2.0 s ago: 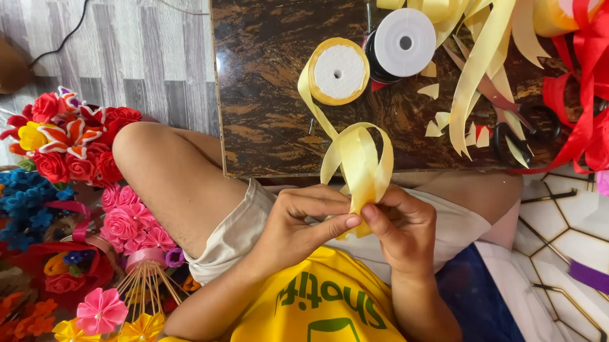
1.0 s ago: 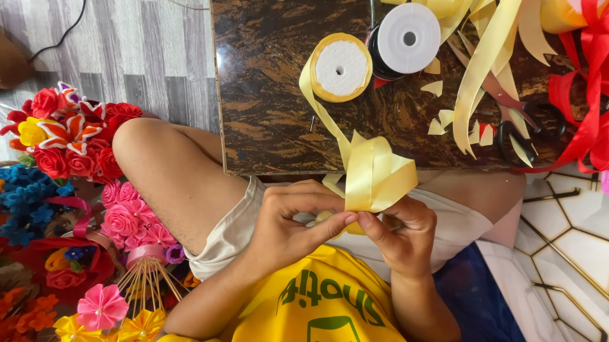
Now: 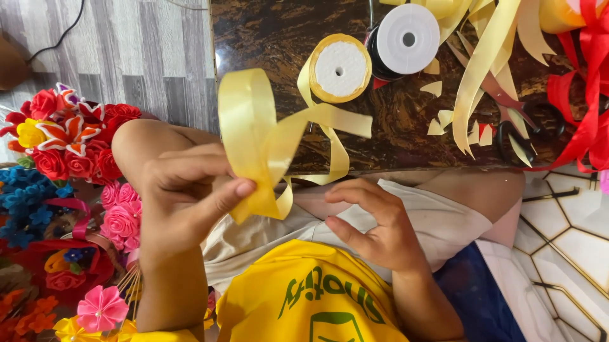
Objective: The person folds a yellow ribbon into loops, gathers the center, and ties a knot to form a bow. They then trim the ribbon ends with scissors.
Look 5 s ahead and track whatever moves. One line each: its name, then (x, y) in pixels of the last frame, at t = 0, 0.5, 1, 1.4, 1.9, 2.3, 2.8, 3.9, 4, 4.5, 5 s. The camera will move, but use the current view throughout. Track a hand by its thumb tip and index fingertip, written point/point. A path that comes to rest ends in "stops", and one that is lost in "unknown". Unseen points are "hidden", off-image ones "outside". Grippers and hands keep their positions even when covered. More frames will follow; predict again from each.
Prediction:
yellow satin ribbon being looped into a bow: (259, 152) (317, 198) (329, 192) (312, 179) (308, 177) (321, 184) (345, 184) (353, 187) (347, 187) stops
left hand: (254, 184)/(252, 173) (309, 238)/(310, 230) (316, 218)/(318, 213) (311, 197)/(310, 196) (299, 184)/(299, 181) (325, 191)/(322, 184) (342, 203)/(344, 195) (355, 201)/(356, 190) (349, 199)/(352, 188) (345, 198)/(344, 191) (347, 191)/(345, 186)
right hand: (327, 219)/(327, 200) (340, 191)/(357, 167) (378, 185)/(386, 187) (356, 232)/(364, 210) (329, 223)/(324, 219) (331, 209)/(325, 207) (354, 207)/(369, 163) (345, 225)/(351, 208) (352, 213)/(354, 211) (364, 207)/(357, 225) (353, 220)/(349, 218)

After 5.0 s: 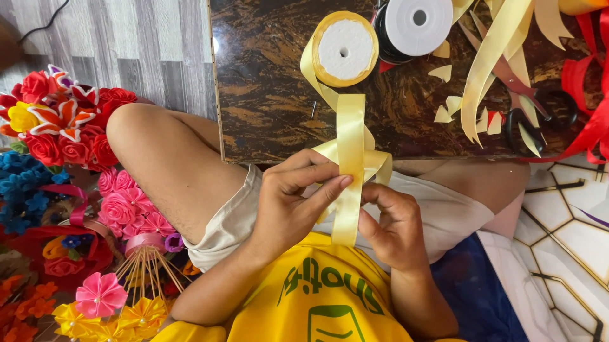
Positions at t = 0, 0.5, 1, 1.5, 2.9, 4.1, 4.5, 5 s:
yellow satin ribbon being looped into a bow: (350, 171) (354, 172) (357, 171) (359, 173) (349, 207) (201, 311) (244, 305) (296, 246)
yellow ribbon spool with white core: (344, 50) (344, 50) (344, 50) (344, 50) (344, 50) (385, 100) (368, 66) (403, 80)
left hand: (350, 178)/(348, 174) (353, 182)/(350, 178) (353, 182)/(351, 179) (352, 184)/(353, 179) (336, 244)/(323, 221) (170, 328)/(167, 298) (203, 322)/(206, 287) (263, 249)/(259, 231)
right hand: (355, 209)/(351, 207) (359, 194)/(358, 208) (362, 187)/(363, 196) (360, 188)/(358, 193) (336, 243)/(353, 162) (448, 185)/(414, 135) (383, 170)/(380, 103) (501, 144)/(558, 116)

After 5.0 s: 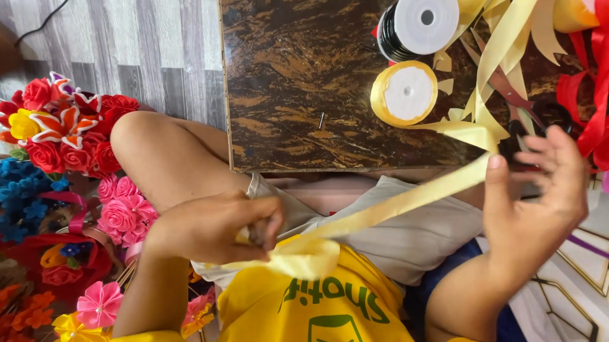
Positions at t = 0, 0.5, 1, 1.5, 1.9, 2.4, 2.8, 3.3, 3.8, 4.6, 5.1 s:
yellow satin ribbon being looped into a bow: (303, 255) (315, 244) (302, 216) (296, 187) (338, 185) (354, 184) (359, 184) (358, 189) (360, 189) (359, 189) (366, 186)
left hand: (269, 258)/(266, 240) (278, 239)/(287, 235) (276, 213)/(265, 209) (254, 190)/(248, 173) (321, 203)/(293, 186) (350, 204)/(318, 186) (355, 214)/(328, 191) (355, 227)/(333, 196) (355, 232)/(336, 201) (359, 225)/(335, 194) (357, 220)/(331, 190)
right hand: (499, 155)/(553, 129) (331, 225)/(315, 197) (362, 200)/(372, 199) (437, 205)/(450, 210) (347, 236)/(361, 230) (362, 217)/(375, 194) (357, 219)/(381, 189) (363, 225)/(384, 197) (364, 223)/(387, 199) stops

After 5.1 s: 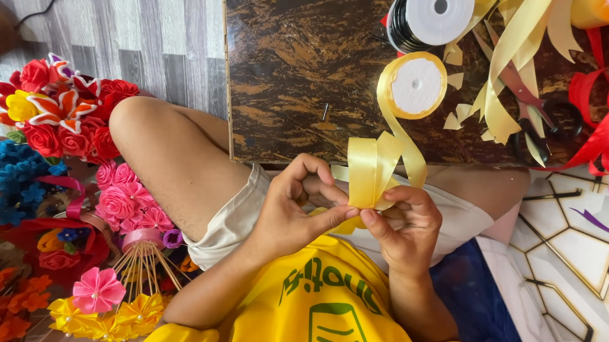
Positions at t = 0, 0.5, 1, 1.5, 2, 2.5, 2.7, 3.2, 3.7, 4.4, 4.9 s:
yellow satin ribbon being looped into a bow: (369, 181) (366, 185) (261, 119) (77, 165) (43, 203) (59, 179) (70, 173) (199, 129) (307, 140) (296, 136) (363, 163)
yellow ribbon spool with white core: (414, 85) (414, 85) (414, 85) (400, 123) (428, 87) (480, 88) (483, 97) (491, 69) stops
left hand: (359, 215)/(333, 184) (364, 212)/(364, 198) (276, 151)/(265, 142) (83, 184)/(67, 151) outside/(23, 192) (14, 191)/(7, 163) (35, 176)/(71, 173) (214, 172)/(202, 152) (310, 176)/(306, 159) (292, 142)/(293, 129) (360, 173)/(360, 167)
right hand: (363, 215)/(387, 195) (361, 210)/(389, 188) (356, 202)/(370, 189) (369, 185)/(381, 157) (431, 154)/(450, 133) (505, 134)/(504, 75) (444, 114)/(508, 70) (459, 104)/(489, 79) (342, 228)/(330, 208) (379, 206)/(348, 199) (371, 193)/(428, 133)

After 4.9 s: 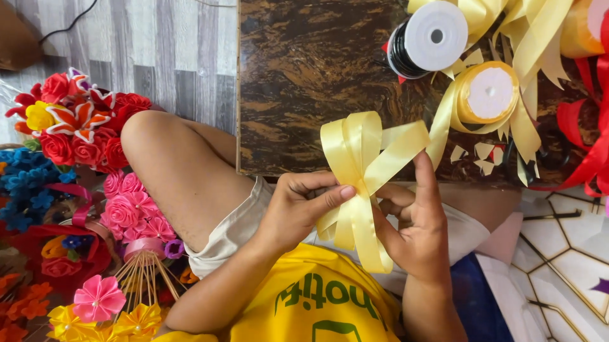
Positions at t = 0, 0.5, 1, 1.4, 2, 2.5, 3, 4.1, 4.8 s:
yellow satin ribbon being looped into a bow: (364, 181) (374, 187) (372, 184) (372, 183) (376, 185) (380, 186) (385, 185) (389, 195) (388, 243)
left hand: (361, 190)/(361, 184) (361, 200)/(368, 183) (362, 199)/(366, 185) (367, 200)/(370, 186) (366, 198)/(365, 183) (371, 197)/(369, 187) (372, 199)/(370, 194) (365, 220)/(354, 186) (347, 253)/(353, 249)
right hand: (371, 210)/(426, 153) (373, 217)/(425, 175) (376, 215)/(406, 164) (383, 210)/(382, 205) (372, 210)/(369, 210) (378, 209)/(372, 209) (372, 203)/(372, 196) (377, 217)/(377, 206) (436, 290)/(437, 273)

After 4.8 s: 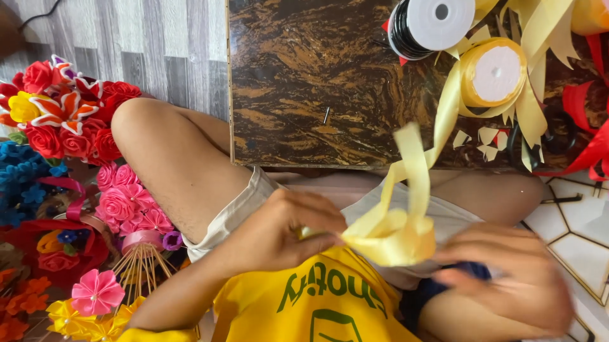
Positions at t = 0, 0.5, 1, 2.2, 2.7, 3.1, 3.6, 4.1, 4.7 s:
yellow satin ribbon being looped into a bow: (390, 233) (334, 319) (245, 319) (224, 122) (315, 159) (299, 157) (360, 171) (367, 169) (369, 170)
yellow ribbon spool with white core: (492, 73) (496, 74) (517, 87) (517, 93) stops
left hand: (347, 243)/(354, 239) (309, 315)/(297, 315) (178, 338)/(190, 341) (147, 101)/(161, 109) (261, 150)/(267, 149) (250, 139)/(254, 136) (352, 192)/(351, 186) (357, 200)/(361, 184) (369, 208)/(371, 195)
right hand: (437, 278)/(438, 261) (454, 116)/(470, 101) (522, 104)/(552, 83) (453, 261)/(489, 267) (381, 201)/(377, 144) (413, 269)/(402, 261) (365, 215)/(373, 215) (379, 202)/(385, 204) (384, 201)/(395, 204)

